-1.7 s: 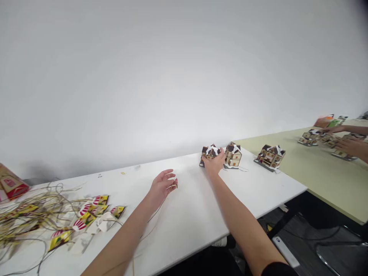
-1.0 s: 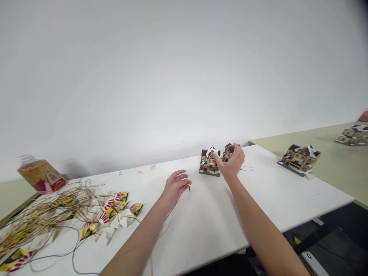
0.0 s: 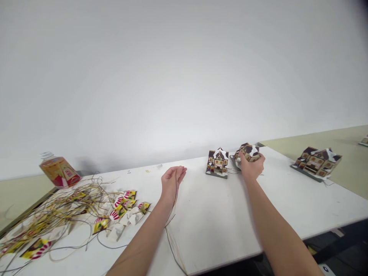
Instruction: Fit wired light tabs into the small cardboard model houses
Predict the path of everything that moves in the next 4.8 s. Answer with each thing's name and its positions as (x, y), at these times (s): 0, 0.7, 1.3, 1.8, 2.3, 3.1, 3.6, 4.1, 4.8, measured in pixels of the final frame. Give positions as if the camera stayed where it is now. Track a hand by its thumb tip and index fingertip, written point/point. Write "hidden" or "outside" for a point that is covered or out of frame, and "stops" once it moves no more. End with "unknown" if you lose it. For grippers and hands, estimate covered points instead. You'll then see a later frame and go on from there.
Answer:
cardboard model house: (218, 163) (218, 163) (218, 163) (222, 162) (228, 162) (240, 161) stops
cardboard model house: (246, 156) (217, 162) (196, 185) (200, 184) stops
wired light tab, yellow and red-striped with white back: hidden hidden hidden hidden hidden (163, 171) (166, 173) (171, 172) (169, 172)
left hand: (183, 166)/(182, 169) (175, 165)/(176, 162) (188, 171)/(190, 167) (194, 175)/(198, 177) (192, 176)/(195, 175) (185, 178)/(190, 168) (186, 178)/(192, 170) (186, 181)/(197, 171) (187, 180)/(196, 170)
right hand: (241, 152)/(258, 153) (223, 157)/(224, 146) (195, 172)/(193, 171) (201, 166)/(207, 158) unknown

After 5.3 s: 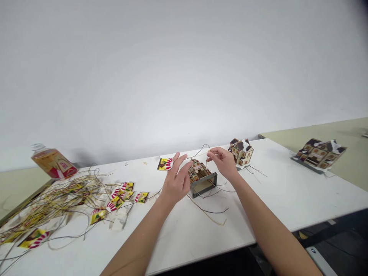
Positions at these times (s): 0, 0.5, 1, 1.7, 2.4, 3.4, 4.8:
wired light tab, yellow and red-striped with white back: (166, 164) (173, 163) (174, 162) (171, 161) (168, 159) (166, 159) (174, 160)
left hand: (185, 173)/(193, 163) (196, 180)/(200, 170) (196, 177)/(196, 165) (191, 173)/(194, 164) (188, 170)/(190, 166) (187, 169)/(189, 166) (193, 175)/(197, 166)
right hand: (208, 152)/(208, 155) (201, 169)/(204, 171) (203, 165)/(201, 165) (203, 160)/(202, 160) (203, 163)/(202, 165) (202, 166)/(205, 167) (202, 168)/(203, 171)

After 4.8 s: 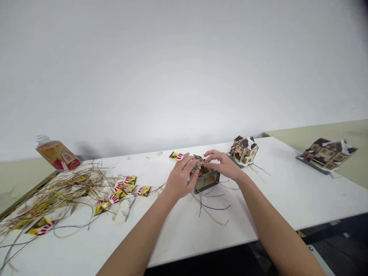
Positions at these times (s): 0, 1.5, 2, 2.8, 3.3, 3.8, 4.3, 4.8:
wired light tab, yellow and red-striped with white back: (177, 156) (206, 148) (208, 146) (208, 145) (206, 146) (207, 147) (206, 148) (203, 151)
left hand: (196, 171)/(200, 162) (211, 185)/(214, 180) (224, 204)/(221, 195) (204, 195)/(223, 183) (213, 195)/(224, 186) (217, 194)/(219, 190) (216, 195)/(216, 182) (219, 197)/(217, 178)
right hand: (205, 164)/(206, 167) (208, 154)/(206, 150) (211, 149)/(209, 149) (211, 148)/(209, 149) (210, 150)/(208, 150) (210, 150)/(208, 150) (209, 153)/(208, 152) (204, 157)/(205, 154)

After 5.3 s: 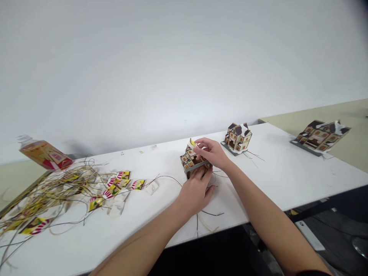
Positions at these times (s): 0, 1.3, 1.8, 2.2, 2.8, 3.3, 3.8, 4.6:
wired light tab, yellow and red-striped with white back: (193, 143) (183, 158) (184, 159) (189, 159) (193, 153) (194, 157) stops
left hand: (212, 186)/(212, 167) (202, 185)/(204, 185) (204, 191)/(206, 194) (205, 192)/(207, 195) (202, 186)/(209, 179) (204, 181)/(205, 183) (188, 162)/(193, 156) (188, 163)/(195, 159)
right hand: (194, 149)/(194, 145) (188, 161)/(187, 160) (188, 162)/(188, 163) (189, 157)/(197, 163) (198, 152)/(196, 155) (199, 160)/(198, 163) (200, 154)/(196, 156) (204, 155)/(200, 159)

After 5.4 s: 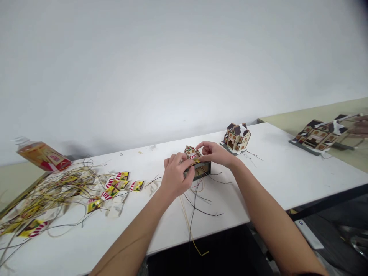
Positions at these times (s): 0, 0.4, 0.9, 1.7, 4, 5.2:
left hand: (191, 166)/(196, 163) (194, 167)/(196, 169) (190, 166)/(179, 144) (191, 176)/(177, 146) unknown
right hand: (199, 159)/(197, 151) (199, 162)/(200, 151) (199, 157)/(202, 147) (198, 152)/(202, 146) (205, 144)/(209, 146) (206, 141)/(208, 142)

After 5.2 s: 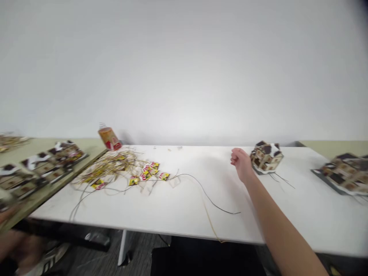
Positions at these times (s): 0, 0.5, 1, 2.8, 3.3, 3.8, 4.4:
cardboard model house: (266, 157) (263, 153) (265, 155) hidden (219, 163) (217, 167) (217, 167)
wired light tab, yellow and red-striped with white back: (174, 182) (174, 182) (174, 182) (184, 175) (185, 172) (189, 173) (199, 174)
right hand: (233, 150)/(235, 153) (250, 149)/(261, 140) (258, 155)/(290, 144) unknown

